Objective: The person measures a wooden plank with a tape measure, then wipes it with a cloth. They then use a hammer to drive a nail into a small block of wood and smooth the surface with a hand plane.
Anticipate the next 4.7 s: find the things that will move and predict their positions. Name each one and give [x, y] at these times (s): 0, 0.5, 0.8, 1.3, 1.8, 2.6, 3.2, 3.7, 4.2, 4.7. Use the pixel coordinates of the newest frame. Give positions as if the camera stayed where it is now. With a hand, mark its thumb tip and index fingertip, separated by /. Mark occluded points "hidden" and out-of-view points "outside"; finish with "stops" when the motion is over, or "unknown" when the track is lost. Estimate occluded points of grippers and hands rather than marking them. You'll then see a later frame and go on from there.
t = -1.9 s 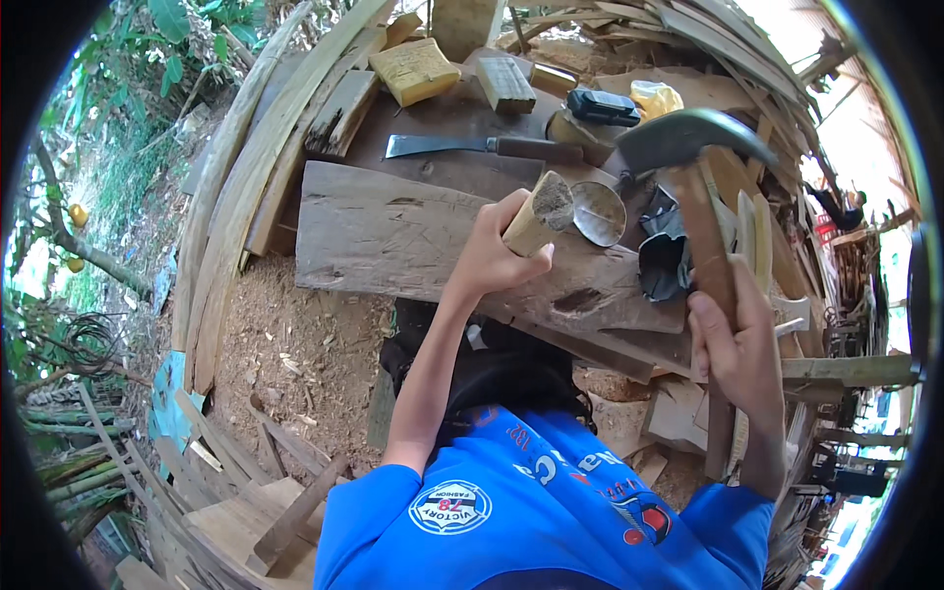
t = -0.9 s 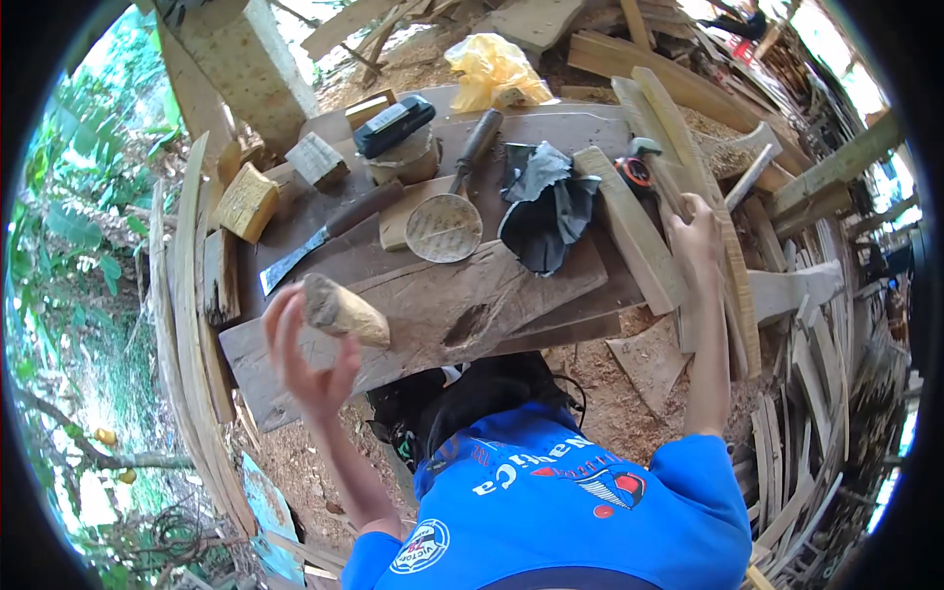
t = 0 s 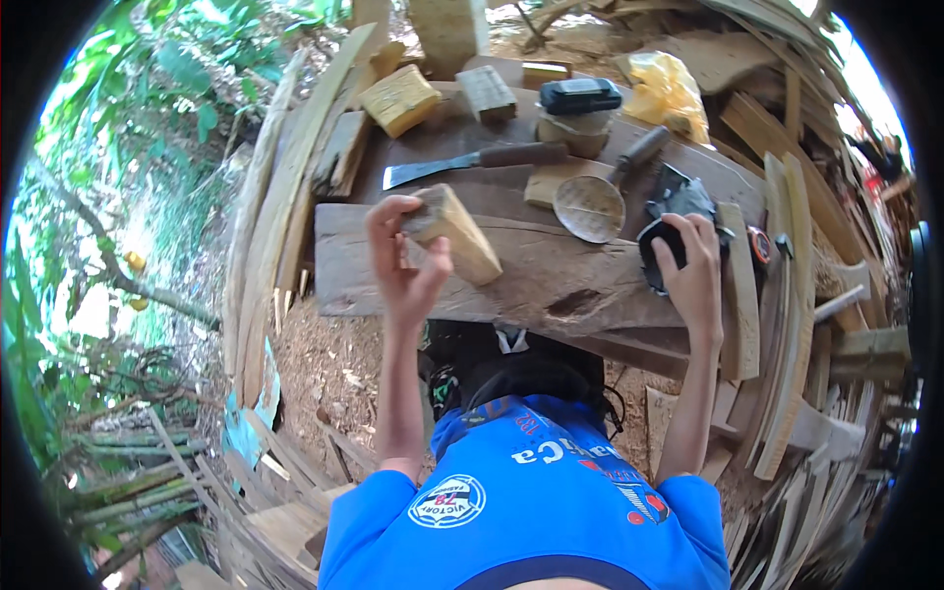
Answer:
long pale wooden block: [451, 236] [451, 254] [445, 273] [427, 303] [428, 322] [462, 312] [447, 233] [475, 229] [473, 214] [499, 155]
dark grey cloth: [679, 224] [684, 243] [643, 282] [641, 240] [680, 203] stops
round sanding disc: [588, 208] [588, 208] [588, 208] [588, 208] [573, 195] [465, 282] [491, 249] [458, 257] [474, 269] hidden
left hand: [437, 242]/[404, 200] [419, 251]/[454, 219] [439, 294]/[424, 222] [380, 305]/[376, 275] [342, 342]/[364, 337] [366, 352]/[398, 324] [405, 205]/[445, 197] [434, 227]/[449, 229] [459, 236]/[464, 214] [518, 157]/[451, 115]
right hand: [663, 244]/[672, 217] [729, 276]/[717, 270] [685, 268]/[697, 237] [657, 260]/[673, 232] [565, 215]/[569, 180] [470, 318]/[458, 271] [458, 250]/[460, 219] [464, 185]/[451, 191] [458, 224]/[446, 176] [497, 145]/[467, 128]

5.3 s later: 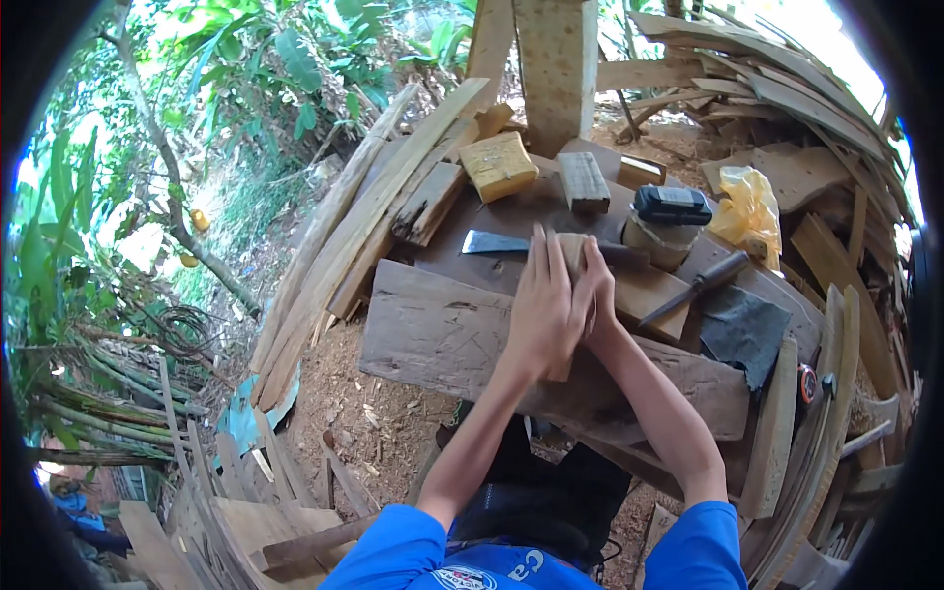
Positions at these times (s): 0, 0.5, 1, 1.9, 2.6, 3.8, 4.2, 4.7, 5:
long pale wooden block: [568, 302] [565, 282] [581, 265] [561, 318] [537, 315] [593, 290] [550, 330] [575, 332] [582, 345]
left hand: [587, 292]/[543, 244] [587, 307]/[550, 259] [605, 303]/[570, 256] [577, 257]/[557, 219] [594, 377]/[570, 313] [585, 348]/[557, 290] [624, 279]/[599, 229] [597, 299]/[595, 260] [600, 299]/[582, 245]
right hand: [588, 240]/[553, 235] [582, 235]/[551, 234] [592, 236]/[555, 245] [577, 242]/[547, 247] [550, 250]/[531, 260] [627, 229]/[600, 223] [612, 250]/[583, 248] [601, 246]/[581, 247] [568, 250]/[548, 250]

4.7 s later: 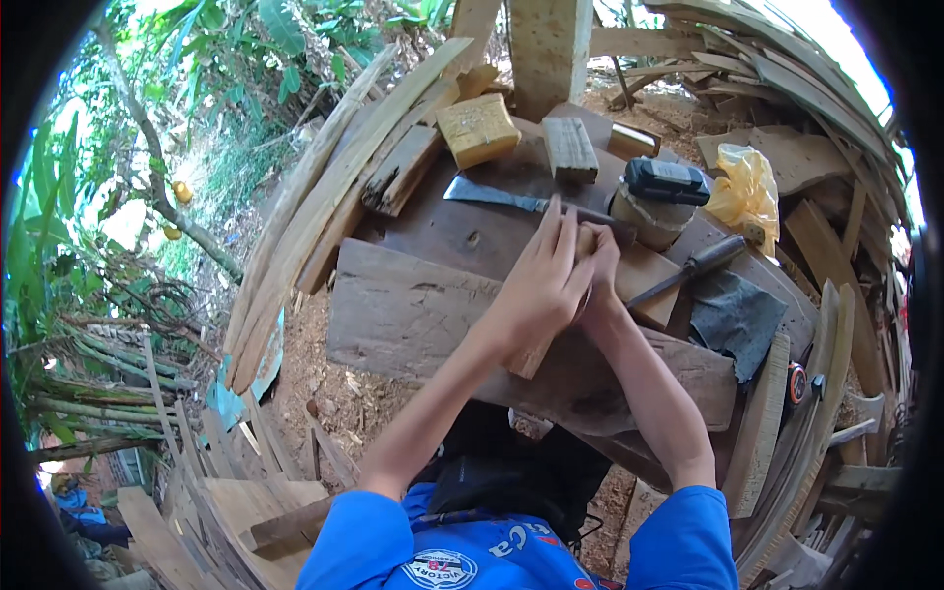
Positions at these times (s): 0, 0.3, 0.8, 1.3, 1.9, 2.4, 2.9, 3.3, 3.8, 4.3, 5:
long pale wooden block: [550, 313] [559, 326] [526, 333] [522, 328] [526, 314] [516, 307] [551, 265] [584, 254] [540, 263] [539, 267] [548, 275]
round sanding disc: hidden hidden hidden hidden hidden [613, 290] [561, 298] [535, 302] [523, 294] [523, 303] [516, 310]
left hand: [575, 280]/[574, 237] [577, 280]/[559, 221] [556, 263]/[545, 210] [545, 237]/[525, 194] [558, 244]/[533, 197] [598, 291]/[558, 188] [485, 285]/[496, 255] [536, 272]/[538, 239] [523, 281]/[518, 196] [476, 256]/[531, 179] [503, 246]/[542, 240]
right hand: [581, 222]/[558, 222] [545, 224]/[523, 224] [550, 224]/[525, 231] [547, 229]/[521, 239] [575, 215]/[549, 217] [595, 248]/[569, 208] [538, 286]/[586, 207] [592, 256]/[632, 200] [528, 290]/[540, 232] [519, 279]/[538, 234] [538, 260]/[547, 224]

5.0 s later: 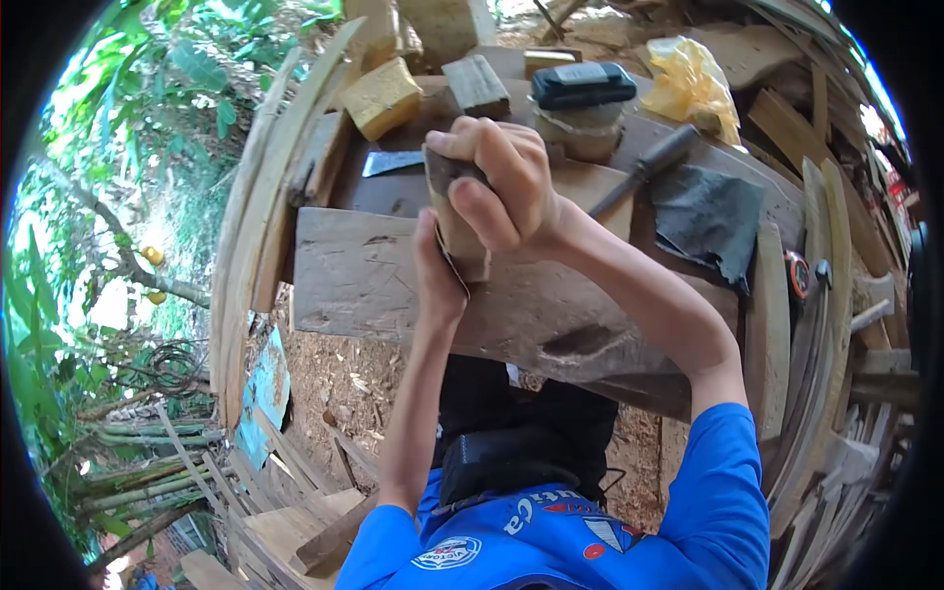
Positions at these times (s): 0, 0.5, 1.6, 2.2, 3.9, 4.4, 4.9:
long pale wooden block: [457, 214] [389, 252] [416, 235] [444, 232] [440, 251] [438, 256] [438, 292]
round sanding disc: [451, 263] [374, 273] hidden hidden hidden [344, 245] [330, 240]
narrow chisel with grey-brown handle: [643, 170] [643, 170] [643, 170] [643, 170] [643, 170] [642, 168] [679, 197]
left hand: [415, 198]/[464, 181] [330, 251]/[385, 208] [453, 184]/[432, 156] [408, 211]/[388, 179] [384, 243]/[385, 221] [343, 193]/[340, 189] [410, 345]/[376, 291]
right hand: [439, 201]/[443, 159] [401, 276]/[369, 232] [472, 173]/[461, 185] [470, 194]/[460, 166] [470, 208]/[461, 173] [602, 159]/[616, 140] [678, 166]/[680, 159]

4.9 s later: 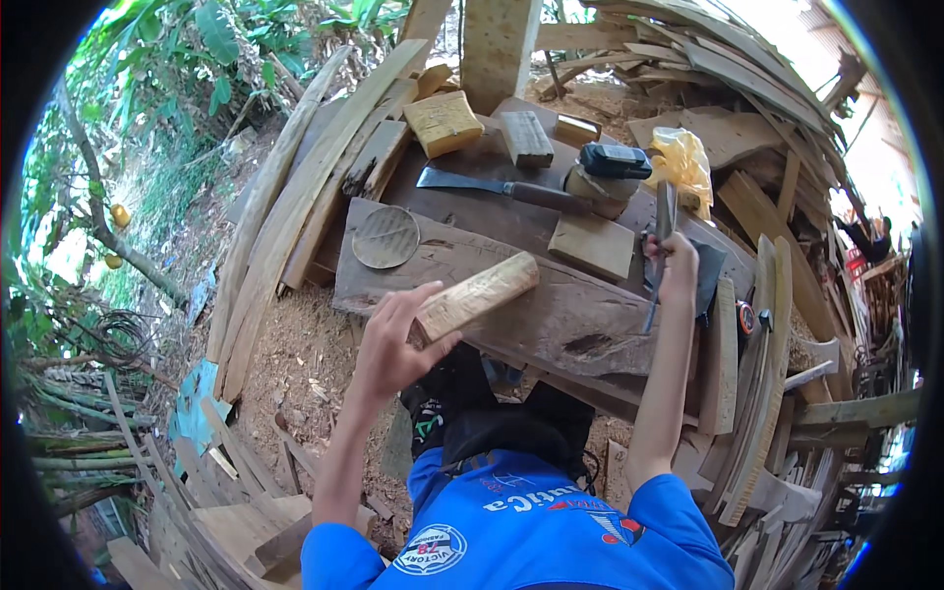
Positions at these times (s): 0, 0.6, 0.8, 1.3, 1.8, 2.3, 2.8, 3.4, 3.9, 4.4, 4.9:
long pale wooden block: [475, 298] [488, 341] [487, 339] [496, 346] [494, 346] [494, 337] [497, 338] [484, 334] [478, 330] [471, 332] [465, 336]
narrow chisel with grey-brown handle: [661, 251] [656, 320] [662, 325] [606, 378] [645, 374] [642, 366] [628, 328] [635, 379] [624, 259] [635, 269] [635, 269]
wide chisel with dark brown handle: [506, 187] [506, 187] [506, 187] [506, 187] [506, 187] [506, 187] [506, 187] [506, 187] [506, 187] [508, 194] [645, 273]
left hand: [452, 338]/[437, 286] [494, 383]/[488, 382] [486, 382]/[478, 388] [515, 392]/[505, 403] [508, 394]/[498, 402] [508, 375]/[502, 386] [505, 373]/[498, 386] [485, 359]/[480, 372] [466, 350]/[462, 366] [459, 349]/[452, 364] [450, 342]/[448, 353]
right hand: [662, 228]/[663, 223] [625, 299]/[652, 296] [665, 301]/[669, 308] [580, 422]/[616, 403] [623, 387]/[651, 369] [615, 347]/[642, 353] [611, 304]/[642, 305] [604, 360]/[641, 365] [619, 271]/[634, 252] [544, 215]/[531, 178] [665, 197]/[689, 170]

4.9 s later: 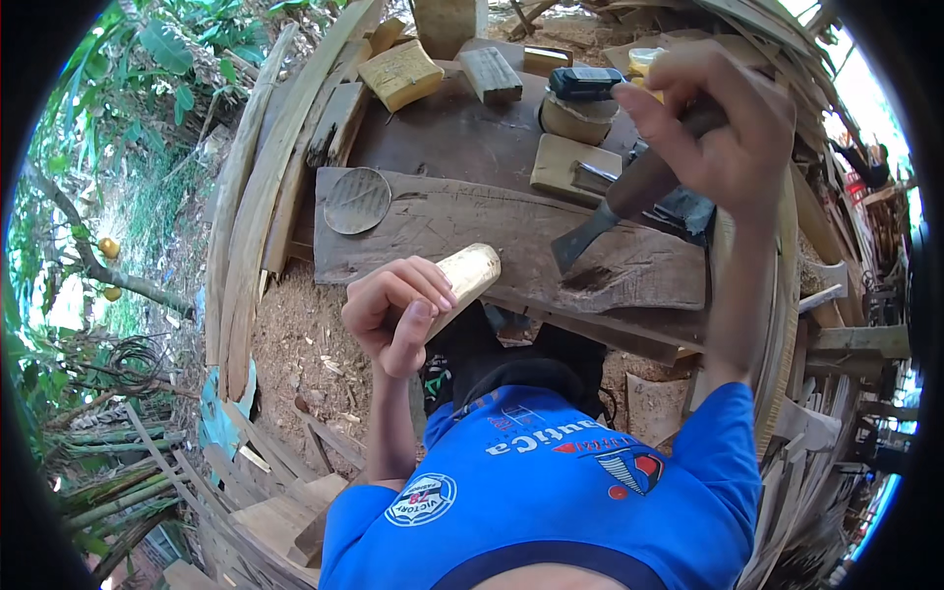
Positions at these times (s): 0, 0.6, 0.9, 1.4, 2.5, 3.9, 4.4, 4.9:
long pale wooden block: [450, 288] [473, 274] [473, 277] [471, 276] [461, 279] [474, 269] [453, 255] [409, 240]
wide chisel with dark brown handle: [634, 192] [763, 250] [641, 237] [612, 251] [701, 362] [736, 337] [753, 326] [584, 199]
left hand: [429, 298]/[430, 310] [460, 238]/[476, 251] [450, 259]/[469, 268] [451, 248]/[464, 256] [441, 270]/[458, 271] [453, 245]/[469, 264] [425, 227]/[443, 246] [378, 217]/[396, 240]
right hand: [647, 103]/[672, 72] [827, 252]/[800, 216] [668, 221]/[688, 232] [600, 218]/[627, 228] [687, 289]/[680, 316] [661, 262]/[674, 292] [821, 354]/[813, 367] [542, 174]/[576, 173]

